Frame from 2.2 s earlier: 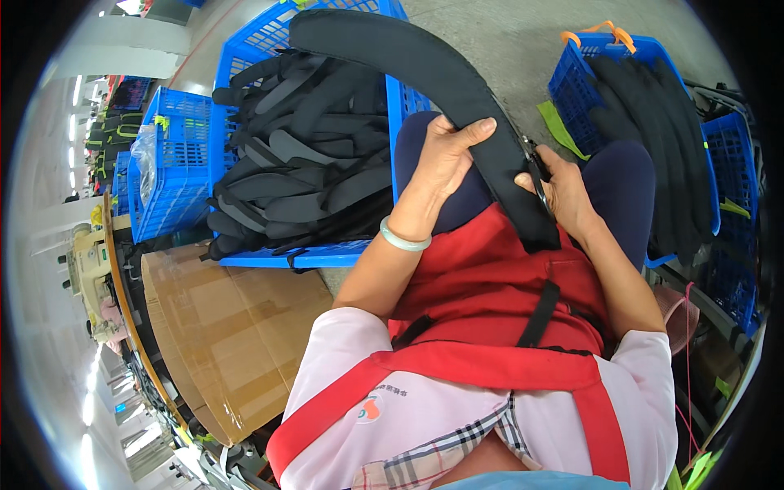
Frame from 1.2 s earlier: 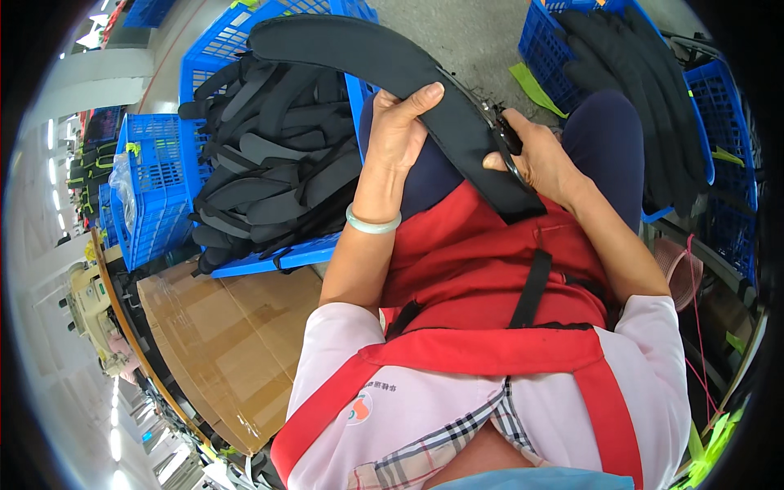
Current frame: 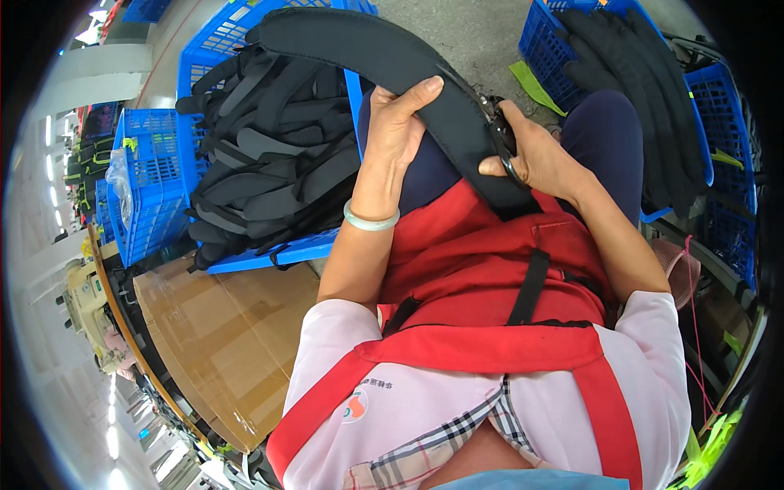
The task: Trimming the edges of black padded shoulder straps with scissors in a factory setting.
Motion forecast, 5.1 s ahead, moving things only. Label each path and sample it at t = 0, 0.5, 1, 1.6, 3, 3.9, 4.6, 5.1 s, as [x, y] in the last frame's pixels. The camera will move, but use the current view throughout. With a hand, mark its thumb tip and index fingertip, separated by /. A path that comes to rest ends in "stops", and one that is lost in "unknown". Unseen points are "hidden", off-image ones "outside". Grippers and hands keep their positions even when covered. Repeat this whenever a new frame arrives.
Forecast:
black-handled scissors: [492, 118] [493, 121] [492, 119] [497, 121] [495, 116] [501, 110] [503, 100] [511, 102]
left hand: [436, 82]/[429, 73] [429, 82]/[422, 68] [428, 79]/[422, 70] [427, 76]/[421, 68] [444, 82]/[436, 67] [441, 78]/[434, 65] [429, 68]/[420, 53] [435, 73]/[427, 58]
right hand: [478, 161]/[500, 124] [480, 157]/[501, 134] [480, 163]/[498, 131] [482, 161]/[507, 134] [482, 151]/[503, 137] [488, 146]/[513, 129] [489, 141]/[517, 117] [498, 144]/[525, 117]

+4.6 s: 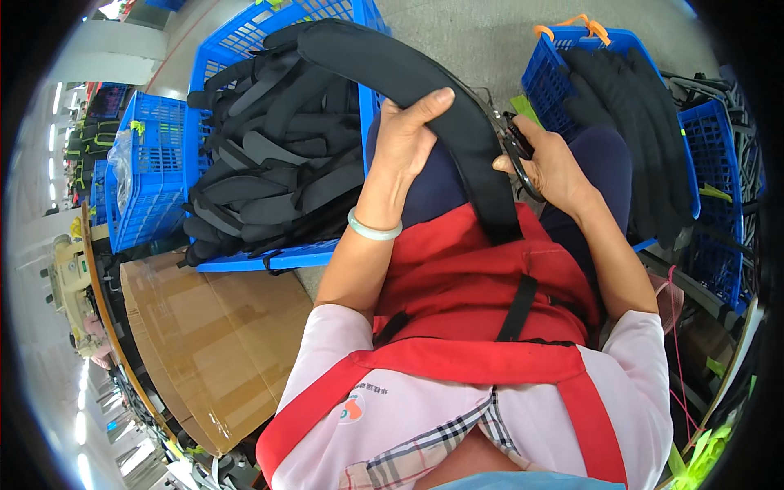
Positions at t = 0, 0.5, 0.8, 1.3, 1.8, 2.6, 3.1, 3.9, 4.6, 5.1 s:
black-handled scissors: [506, 130] [513, 132] [514, 131] [516, 123] [591, 45] [542, 96] [529, 147] [527, 150] [532, 142] [532, 140]
black padded shoulder strap: [429, 83] [441, 90] [441, 87] [449, 92] [506, 56] [498, 134] [473, 122] [480, 131] [485, 136] [481, 139]
left hand: [444, 93]/[437, 79] [449, 98]/[443, 84] [444, 96]/[437, 82] [463, 106]/[456, 88] [538, 98]/[537, 79] [491, 112]/[496, 104] [459, 92]/[460, 86] [471, 101]/[472, 93] [475, 100]/[478, 96] [482, 104]/[483, 98]
right hand: [490, 166]/[517, 146] [498, 169]/[524, 146] [498, 171]/[530, 147] [501, 165]/[528, 138] [545, 70]/[564, 61] [509, 107]/[516, 101] [510, 187]/[541, 154] [509, 181]/[536, 165] [516, 177]/[530, 164] [518, 177]/[528, 162]

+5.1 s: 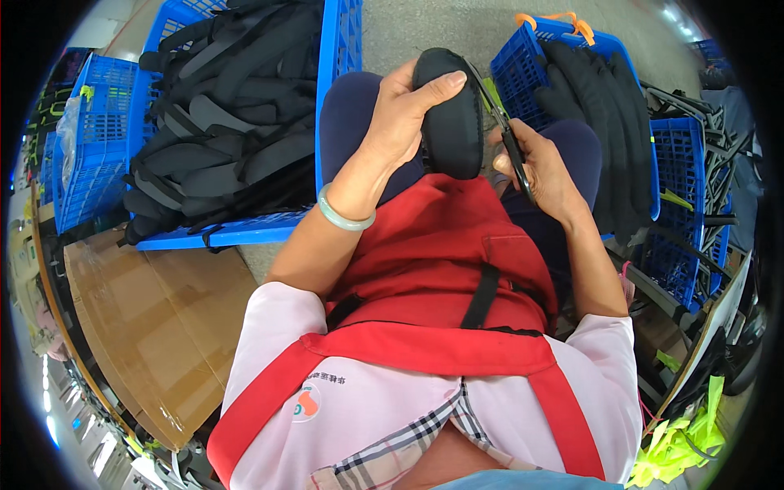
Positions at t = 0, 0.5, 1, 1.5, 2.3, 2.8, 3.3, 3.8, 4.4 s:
black-handled scissors: [503, 124] [522, 124] [532, 130] [537, 132] [513, 101] [537, 114] [499, 115] [501, 156] [502, 154]
black padded shoulder strap: [451, 116] [452, 121] [460, 136] [460, 133] [496, 133] [391, 42] [396, 52] stops
left hand: [459, 79]/[459, 74] [464, 84]/[466, 76] [480, 102]/[481, 92] [482, 101]/[483, 91] [503, 131]/[499, 86] [477, 98]/[478, 71] [469, 99]/[463, 85] [454, 99]/[443, 69] [450, 105]/[446, 71]
right hand: [486, 160]/[496, 146] [501, 157]/[533, 138] [517, 166]/[547, 140] [520, 172]/[551, 145] [507, 118]/[521, 108] [494, 121]/[499, 123] [469, 122]/[476, 122] [481, 206]/[501, 169] [492, 207]/[495, 172]

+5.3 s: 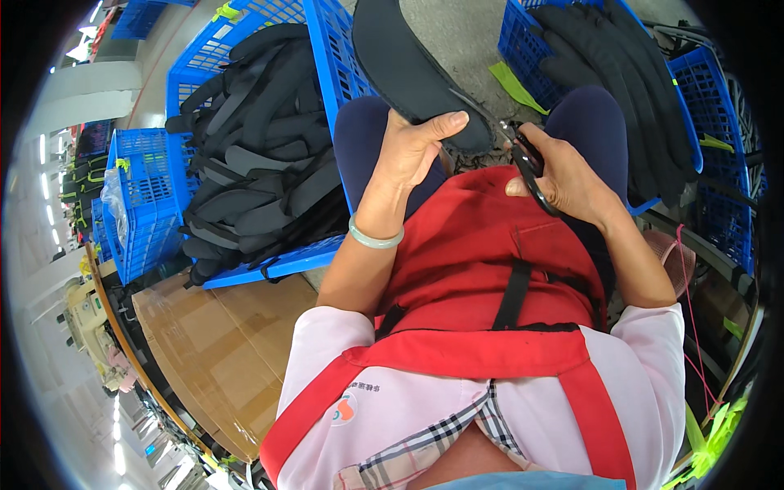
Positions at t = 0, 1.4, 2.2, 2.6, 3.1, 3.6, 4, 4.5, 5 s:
black-handled scissors: [512, 138] [495, 131] [499, 135] [499, 132] [496, 131] stops
black padded shoulder strap: [401, 67] [392, 67] [390, 68] [382, 68] [383, 70] [387, 71] [392, 74] [390, 75] [397, 80]
left hand: [462, 114]/[452, 98] [440, 110]/[433, 89] [438, 104]/[430, 90] [434, 104]/[425, 85] [437, 109]/[427, 92] [440, 110]/[432, 92] [426, 97]/[419, 84] [432, 102]/[423, 90] [415, 91]/[410, 78]
right hand: [502, 192]/[526, 156] [490, 185]/[513, 137] [496, 187]/[518, 138] [498, 189]/[520, 138] [489, 181]/[513, 138] [501, 160]/[512, 134] [503, 165]/[511, 134] [503, 171]/[507, 130] [503, 157]/[510, 136]

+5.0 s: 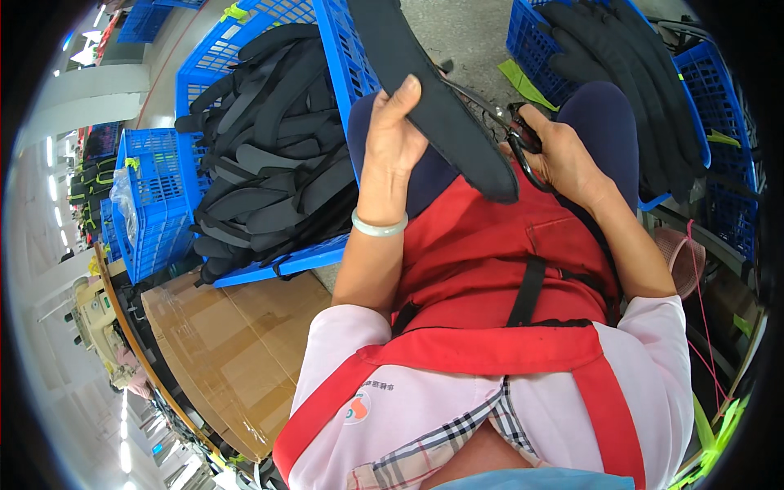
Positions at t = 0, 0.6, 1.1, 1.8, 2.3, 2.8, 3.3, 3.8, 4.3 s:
black-handled scissors: [507, 122] [506, 120] [503, 115] [502, 108] [528, 95] [528, 149] [510, 122] stops
black padded shoulder strap: [414, 73] [411, 70] [413, 68] [418, 67] [422, 66] [431, 86] [422, 90] [430, 95] [432, 91]
left hand: [432, 84]/[427, 72] [446, 93]/[437, 78] [438, 84]/[432, 72] [450, 89]/[444, 75] [453, 87]/[450, 78] [433, 86]/[432, 73] [433, 99]/[425, 80] [449, 101]/[442, 87] [435, 92]/[430, 79]
right hand: [518, 151]/[525, 131] [509, 150]/[517, 127] [505, 144]/[517, 125] [496, 140]/[515, 126] [510, 127]/[513, 127] [534, 167]/[534, 151] [514, 169]/[525, 127] [510, 157]/[520, 123] [509, 149]/[517, 127]

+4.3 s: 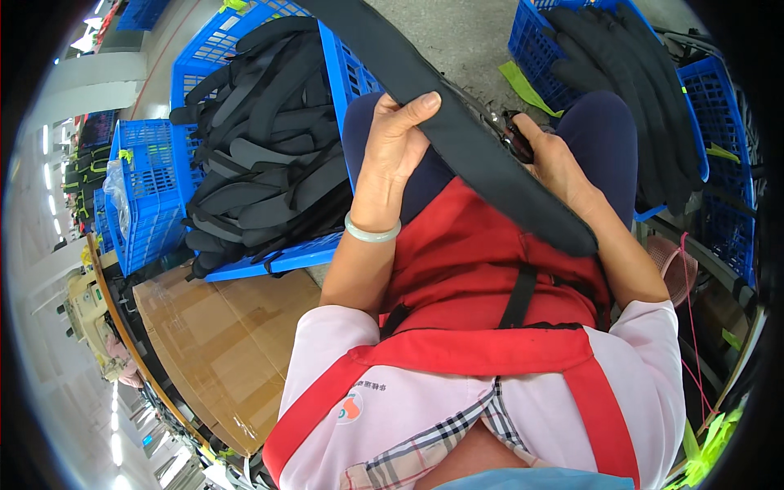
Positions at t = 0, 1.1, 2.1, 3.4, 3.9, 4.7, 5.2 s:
black-handled scissors: [502, 126] [498, 121] [547, 120] [674, 87] [562, 52] [510, 70] [489, 89]
black padded shoulder strap: [429, 93] [444, 104] [480, 60] [643, 81] hidden hidden hidden
black padded shoulder strap: hidden hidden hidden hidden hidden [245, 185] [348, 51]
left hand: [432, 98]/[428, 84] [445, 101]/[437, 88] [453, 66]/[461, 55] [523, 157]/[530, 148] [319, 113]/[319, 104] [264, 167]/[278, 142] [382, 149]/[383, 143]
right hand: [504, 156]/[514, 134] [502, 151]/[514, 131] [531, 103]/[516, 101] [668, 90]/[675, 93] [568, 70]/[569, 55] [487, 84]/[489, 70] [462, 116]/[484, 102]

